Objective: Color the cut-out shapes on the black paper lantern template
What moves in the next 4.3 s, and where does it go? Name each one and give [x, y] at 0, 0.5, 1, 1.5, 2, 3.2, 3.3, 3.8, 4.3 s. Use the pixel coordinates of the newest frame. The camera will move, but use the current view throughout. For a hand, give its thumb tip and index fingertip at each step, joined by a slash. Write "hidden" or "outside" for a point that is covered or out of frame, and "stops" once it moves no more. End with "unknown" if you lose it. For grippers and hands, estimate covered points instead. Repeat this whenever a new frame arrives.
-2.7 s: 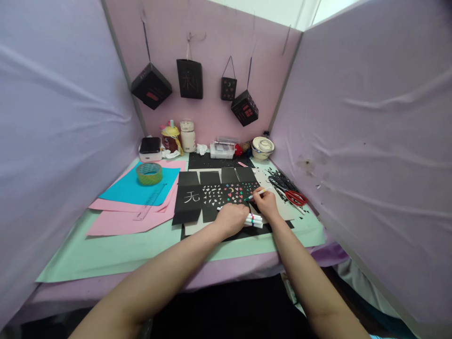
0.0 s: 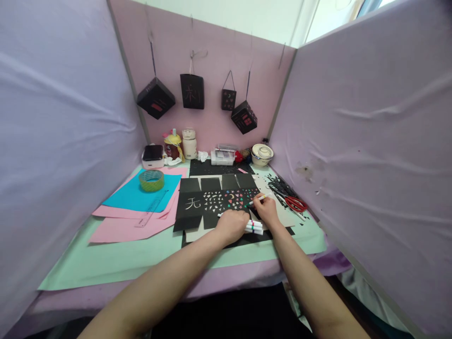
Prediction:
white marker with green tip: [259, 200] [259, 200] [259, 200] [265, 198] [245, 182] [236, 194] [238, 192] [244, 193] [234, 184]
bunch of white markers: [251, 226] [251, 227] [251, 226] [246, 212] [202, 204] [207, 207] [206, 206] [221, 216] [224, 195]
left hand: [247, 227]/[244, 223] [246, 227]/[244, 223] [245, 225]/[243, 223] [240, 211]/[240, 211] [216, 197]/[209, 205] [214, 192]/[213, 198] [212, 192]/[214, 196] [225, 198]/[225, 204] [229, 181]/[232, 186]
right hand: [256, 199]/[254, 203] [255, 199]/[254, 204] [256, 199]/[254, 204] [262, 196]/[259, 200] [247, 176]/[242, 183] [231, 191]/[228, 197] [237, 187]/[232, 194] [248, 185]/[242, 195] [231, 186]/[229, 190]

